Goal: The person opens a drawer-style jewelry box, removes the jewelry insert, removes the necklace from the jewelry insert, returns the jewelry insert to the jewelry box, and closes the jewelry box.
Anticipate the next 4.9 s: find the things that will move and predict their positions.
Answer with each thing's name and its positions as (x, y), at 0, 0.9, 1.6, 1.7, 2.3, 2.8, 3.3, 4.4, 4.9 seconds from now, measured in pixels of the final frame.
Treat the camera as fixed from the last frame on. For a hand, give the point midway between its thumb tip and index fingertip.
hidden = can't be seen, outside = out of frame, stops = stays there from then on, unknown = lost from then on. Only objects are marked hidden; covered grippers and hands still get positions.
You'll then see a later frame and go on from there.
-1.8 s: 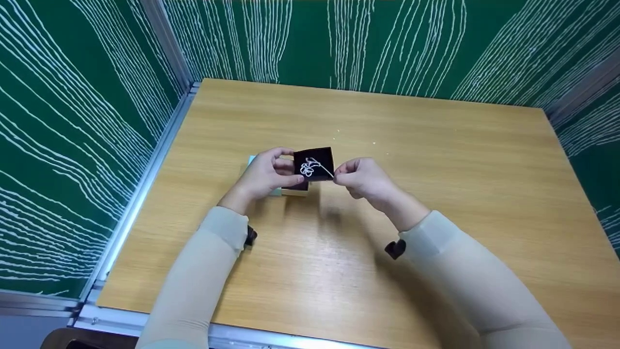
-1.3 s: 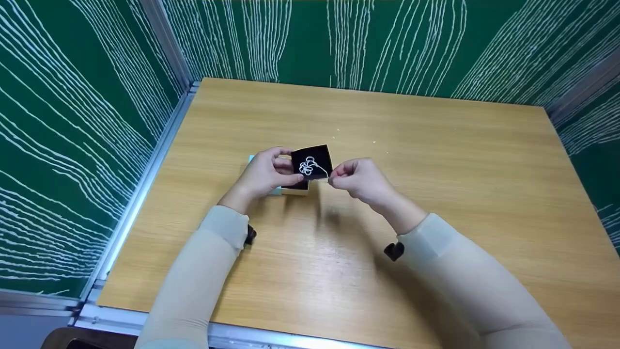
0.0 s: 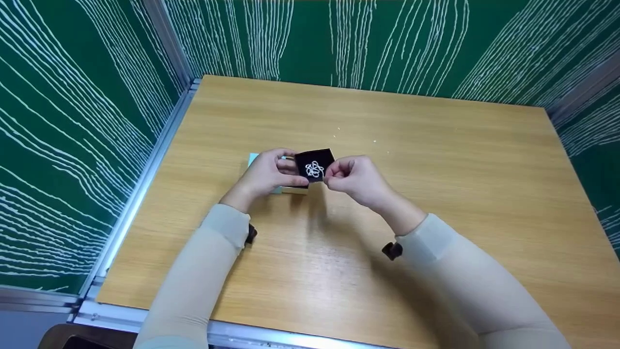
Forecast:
silver necklace: (315, 170) (311, 171) (316, 177) (317, 177) (318, 176) (318, 180) (318, 184) (326, 193) (345, 185)
right hand: (340, 181) (332, 199) (338, 173) (337, 172) (331, 176) (334, 182) (333, 186) (341, 193) (358, 185)

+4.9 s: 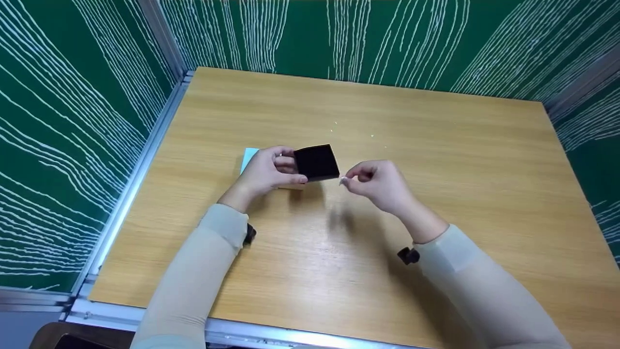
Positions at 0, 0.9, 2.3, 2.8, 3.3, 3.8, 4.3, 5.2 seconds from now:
silver necklace: (343, 181) (392, 155) (390, 168) stops
left hand: (315, 166) (315, 163) (311, 167) (313, 167) (314, 169) (312, 167) (309, 164) (269, 159)
right hand: (356, 181) (403, 154) (403, 164) (369, 153) (342, 165) stops

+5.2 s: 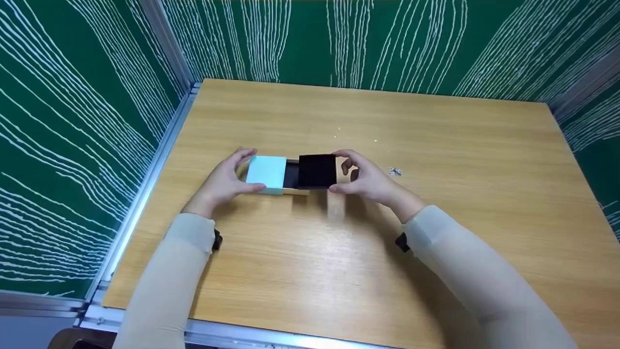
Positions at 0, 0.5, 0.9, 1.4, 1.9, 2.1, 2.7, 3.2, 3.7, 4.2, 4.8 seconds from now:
black jewelry insert: (318, 171) (317, 169) (316, 169) (311, 171) (308, 173) (307, 173) (306, 171) (306, 173) (302, 173) stops
light blue drawer-style jewelry box: (272, 174) (272, 174) (242, 168) (221, 167) (214, 171) (212, 172) (216, 172) (220, 172) (210, 172) (208, 169) (203, 165)
right hand: (344, 170) (344, 169) (341, 168) (336, 168) (333, 171) (333, 171) (332, 167) (332, 168) (326, 169) (320, 171) (317, 170)

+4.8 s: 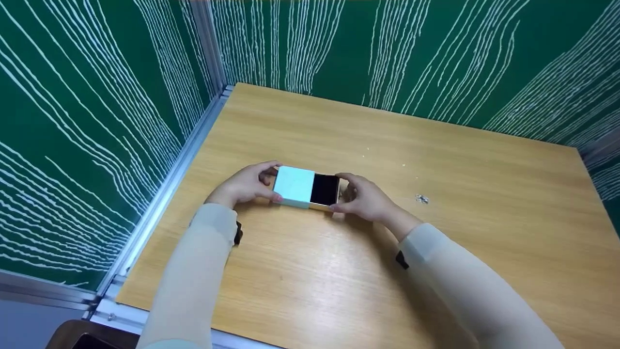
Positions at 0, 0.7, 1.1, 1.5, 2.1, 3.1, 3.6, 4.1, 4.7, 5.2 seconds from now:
right hand: (344, 188) (345, 185) (344, 189) (342, 189) (348, 182) (352, 196) (347, 195) (339, 194) (333, 192) (328, 193)

